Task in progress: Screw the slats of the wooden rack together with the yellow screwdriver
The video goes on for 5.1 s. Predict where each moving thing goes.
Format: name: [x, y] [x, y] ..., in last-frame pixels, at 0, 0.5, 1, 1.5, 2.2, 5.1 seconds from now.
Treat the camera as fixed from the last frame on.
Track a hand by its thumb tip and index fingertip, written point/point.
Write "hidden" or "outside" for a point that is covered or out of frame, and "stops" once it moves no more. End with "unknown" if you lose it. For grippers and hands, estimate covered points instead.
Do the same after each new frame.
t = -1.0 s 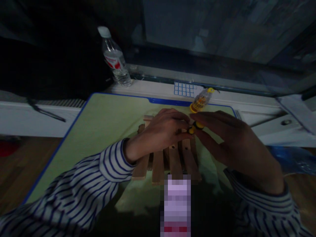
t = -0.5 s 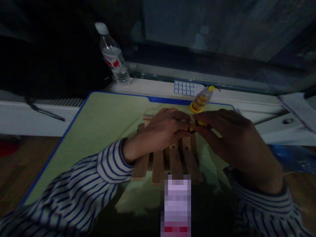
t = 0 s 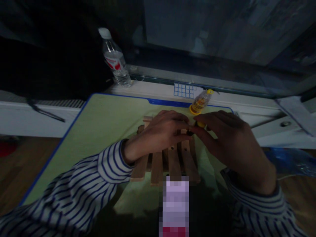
right hand: [195, 131]/[194, 122] [202, 136]/[191, 123] [198, 134]/[193, 123] [198, 137]/[191, 122] [200, 135]/[192, 123] unknown

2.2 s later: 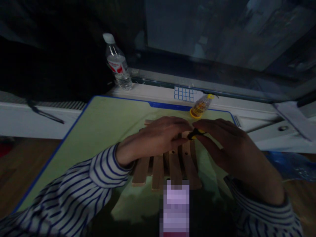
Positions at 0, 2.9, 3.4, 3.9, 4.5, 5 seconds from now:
yellow and black screwdriver: [196, 133] hidden hidden [196, 125] [203, 118] [202, 119]

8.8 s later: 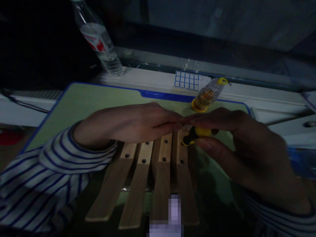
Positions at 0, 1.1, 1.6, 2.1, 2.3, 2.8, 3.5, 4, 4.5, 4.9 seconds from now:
yellow and black screwdriver: [194, 134] [189, 140] [189, 140] [192, 139] [194, 139] [196, 138] [196, 137] [213, 141] [253, 152] [221, 169]
left hand: [179, 126]/[187, 129] [179, 128]/[186, 136] [180, 128]/[188, 136] [180, 127]/[191, 133] [180, 127]/[190, 133] [179, 127]/[191, 133] [179, 127]/[192, 133] [176, 128]/[196, 132] [178, 125]/[188, 121] [113, 132]/[131, 108]
right hand: [197, 149]/[191, 128] [205, 151]/[189, 136] [200, 152]/[189, 135] [201, 151]/[192, 134] [199, 151]/[194, 134] [201, 151]/[198, 132] [201, 149]/[200, 131] [216, 148]/[219, 133] [260, 174]/[273, 162] [225, 183]/[223, 169]

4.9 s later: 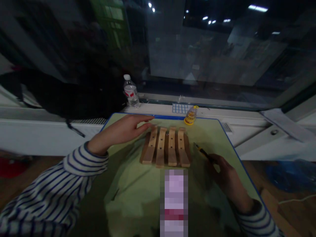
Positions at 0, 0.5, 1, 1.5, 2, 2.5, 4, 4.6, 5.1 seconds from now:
small dark screw: [115, 195] [115, 195] [115, 195] [115, 195] [120, 200] [134, 201] [192, 143] [185, 146] [183, 143]
left hand: [152, 127]/[155, 120] [119, 160]/[118, 163] [111, 208]/[109, 206] [104, 211]/[111, 205] [109, 202]/[117, 195] [134, 205]/[142, 193] [178, 132]/[179, 126] [182, 133]/[186, 131] [178, 134]/[187, 131]
right hand: [210, 165]/[208, 156] [209, 169]/[208, 159] [164, 197]/[162, 193] [123, 198]/[122, 198] [124, 201]/[123, 205] [131, 219]/[125, 213] [195, 145]/[194, 142] [189, 148]/[186, 145] [186, 147]/[184, 143]

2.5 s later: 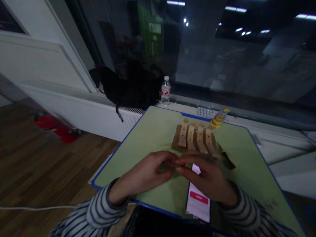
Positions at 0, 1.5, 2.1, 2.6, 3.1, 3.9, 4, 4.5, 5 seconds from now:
small dark screw: [175, 166] [219, 141] [212, 142] [211, 139] hidden hidden hidden [209, 143] [209, 143]
left hand: [173, 171]/[179, 164] [207, 128]/[208, 124] [211, 129]/[214, 129] [206, 130]/[216, 129] [206, 129]/[216, 129] [208, 130]/[216, 129] [208, 130]/[216, 129] [210, 131]/[216, 125] [202, 137]/[202, 139]
right hand: [179, 172]/[176, 166] [222, 143]/[220, 140] [216, 144]/[214, 141] [214, 143]/[212, 138] [213, 143]/[210, 141] [212, 146]/[209, 144] [212, 146]/[209, 143] [223, 144]/[220, 140] [223, 161]/[229, 162]

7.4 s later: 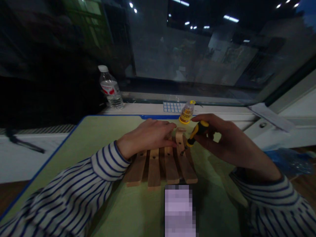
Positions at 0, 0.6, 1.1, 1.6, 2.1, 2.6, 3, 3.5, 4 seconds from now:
right hand: [199, 138]/[191, 122] [198, 138]/[190, 122] [198, 139]/[189, 122] [197, 141]/[188, 125] [197, 143]/[187, 126] [195, 143]/[187, 126] stops

